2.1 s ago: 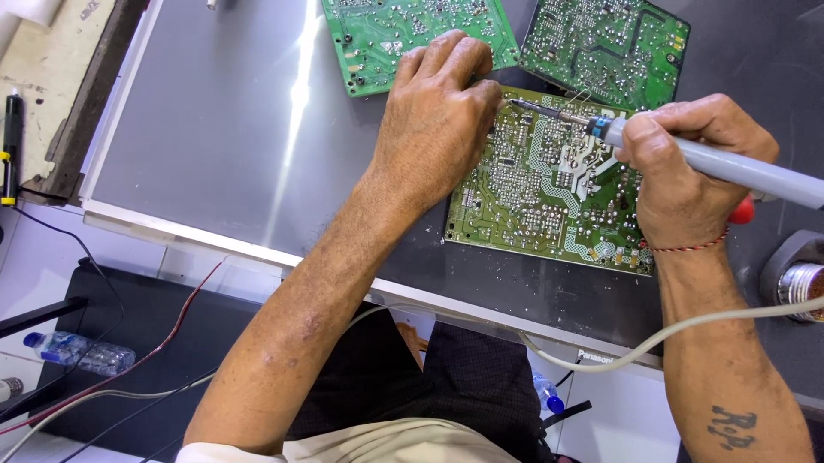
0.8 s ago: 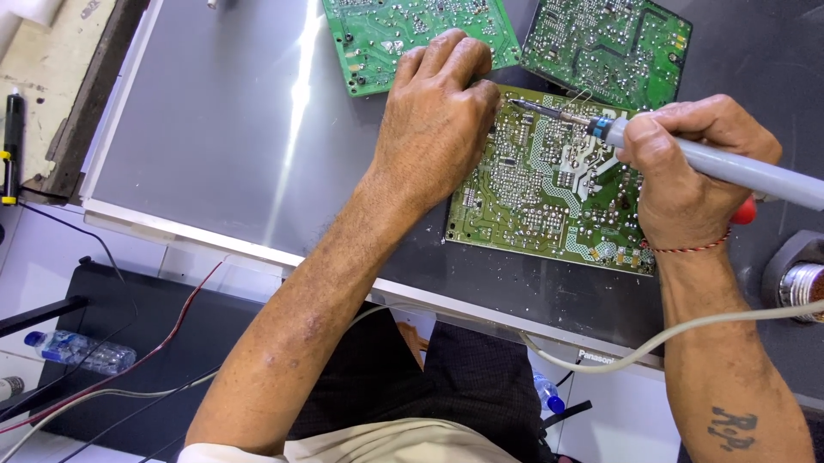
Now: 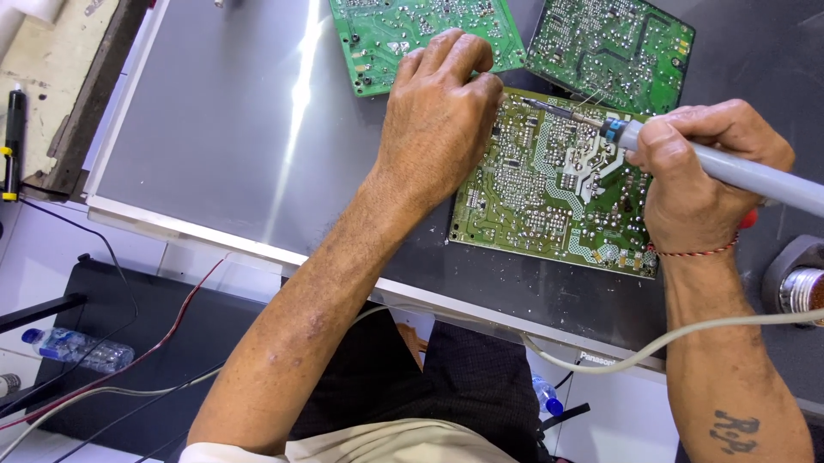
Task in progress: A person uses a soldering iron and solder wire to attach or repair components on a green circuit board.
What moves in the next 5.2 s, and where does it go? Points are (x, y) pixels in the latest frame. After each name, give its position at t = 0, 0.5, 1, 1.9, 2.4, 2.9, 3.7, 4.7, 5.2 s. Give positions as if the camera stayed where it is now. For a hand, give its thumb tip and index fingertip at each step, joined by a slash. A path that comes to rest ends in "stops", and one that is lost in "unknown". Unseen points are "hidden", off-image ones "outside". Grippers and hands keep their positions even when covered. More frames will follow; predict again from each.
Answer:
grey-handled soldering iron: (685, 153) (676, 146) (677, 148) (686, 151) outside outside outside outside (760, 161)
left hand: (505, 93)/(485, 95) (510, 104)/(493, 94) (510, 103)/(491, 96) (500, 85)/(480, 88) (495, 82)/(488, 76) (497, 82)/(492, 80) (496, 83)/(490, 80) (497, 69)/(496, 64) (509, 115)/(496, 126)
right hand: (656, 128)/(666, 132) (639, 113)/(643, 123) (641, 116)/(647, 125) (657, 121)/(665, 129) outside outside outside outside (771, 128)/(761, 155)

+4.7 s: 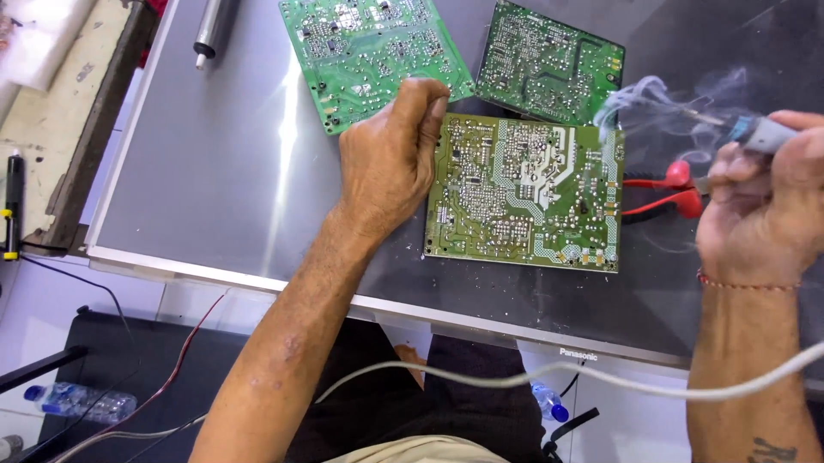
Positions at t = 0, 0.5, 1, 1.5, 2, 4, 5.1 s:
grey-handled soldering iron: (785, 141) (686, 161) (667, 167) (631, 178) (612, 171) (766, 169) (741, 216)
thin solder wire: hidden hidden hidden (454, 132) (454, 128) hidden (507, 167)
left hand: (442, 106)/(443, 102) (460, 143)/(451, 152) (445, 152)/(440, 160) (442, 129)/(436, 139) (444, 125)/(434, 138) (446, 117)/(440, 128) (495, 160)/(486, 155)
right hand: (802, 141)/(775, 126) (689, 132)/(686, 155) (664, 144)/(662, 158) (612, 156)/(609, 151) (586, 159)/(585, 149) (752, 192)/(766, 195) (715, 194)/(721, 204)

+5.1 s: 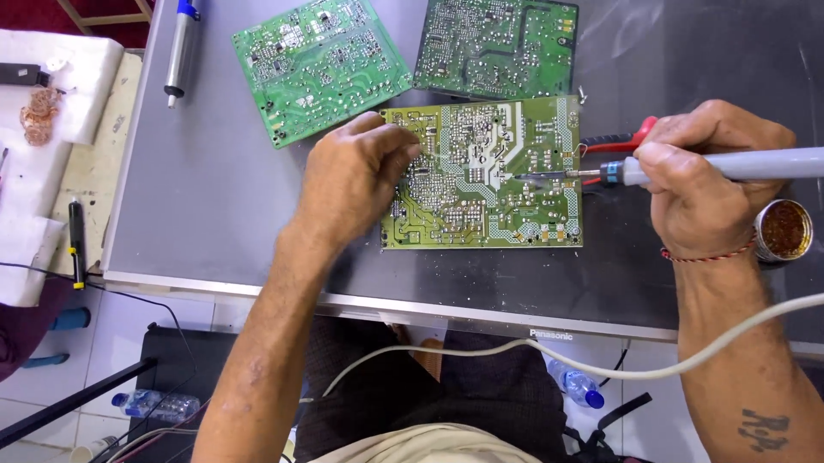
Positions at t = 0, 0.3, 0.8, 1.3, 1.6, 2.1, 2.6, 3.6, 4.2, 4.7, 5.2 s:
grey-handled soldering iron: (682, 168) (670, 163) (649, 175) (646, 174) (645, 173) (645, 172) (647, 173) (662, 177) (676, 167) (698, 155) (684, 143)
thin solder wire: (435, 153) (430, 150) (475, 164) (478, 167) (478, 167) (478, 167) (479, 168) (486, 177) (478, 170) (464, 166) (445, 150)
left hand: (419, 148)/(415, 145) (417, 149)/(416, 148) (461, 168)/(460, 165) (466, 169)/(463, 168) (465, 168)/(462, 170) (463, 168)/(462, 170) (465, 168)/(462, 172) (470, 184)/(468, 183) (464, 180)/(464, 175) (447, 176)/(450, 164) (425, 171)/(423, 159)
right hand: (651, 149)/(659, 158) (642, 147)/(643, 149) (623, 150)/(640, 161) (617, 150)/(627, 161) (612, 152)/(621, 157) (610, 153)/(616, 159) (610, 152)/(616, 160) (631, 157)/(641, 165) (648, 144)/(656, 158) (675, 126)/(681, 115) (672, 126)/(671, 111)

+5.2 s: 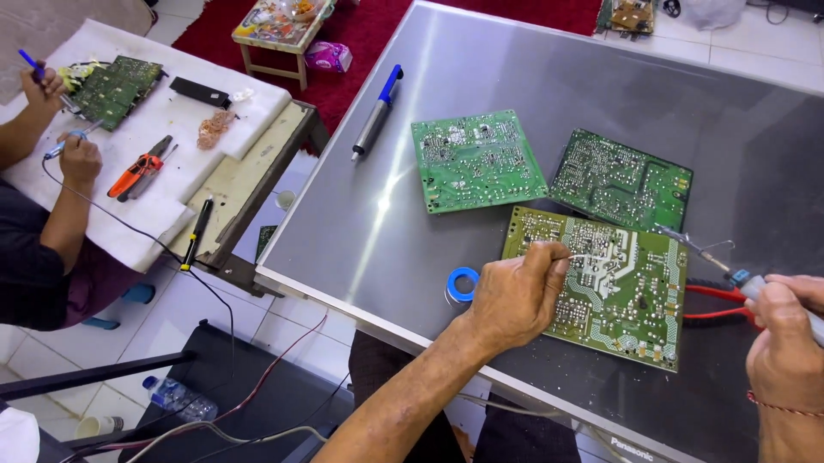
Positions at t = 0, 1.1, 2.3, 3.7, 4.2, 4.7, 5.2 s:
grey-handled soldering iron: (783, 309) (813, 323) (752, 323) (730, 321) (729, 322) stops
left hand: (563, 267)/(560, 257) (567, 255)/(566, 255) (552, 267)/(551, 272) (556, 260)/(551, 266) stops
right hand: (773, 291)/(771, 277) (773, 294)/(771, 296) (717, 301)/(714, 301) (689, 292)/(693, 289) (691, 291)/(695, 290) (693, 291)/(695, 291) (687, 288)/(690, 289)

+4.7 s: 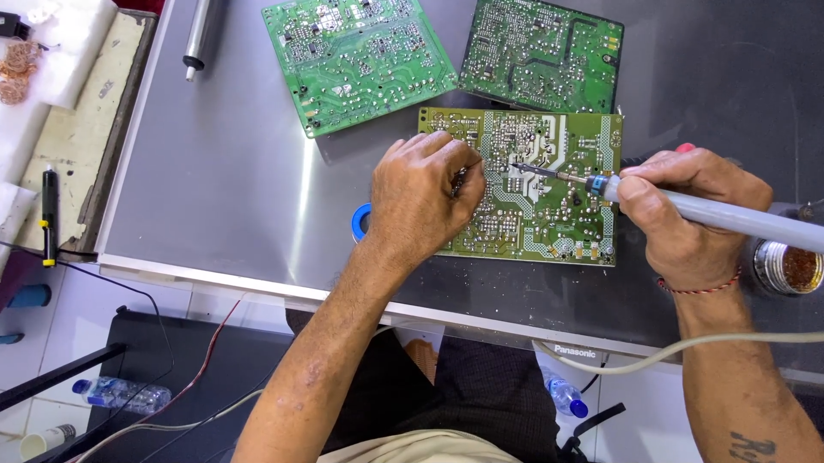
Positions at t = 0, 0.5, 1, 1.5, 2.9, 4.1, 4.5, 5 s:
left hand: (473, 168)/(472, 173) (475, 169)/(473, 173) (475, 169)/(474, 174) (470, 169)/(475, 172) (472, 169)/(477, 171) (474, 165)/(475, 173) (482, 157)/(478, 161) (483, 155)/(482, 153)
right hand: (630, 177)/(632, 176) (624, 175)/(626, 175) (625, 176)/(629, 176) (625, 174)/(627, 173) (624, 174)/(627, 176) (624, 172)/(628, 175) (636, 172)/(639, 170) (647, 173)/(650, 174)

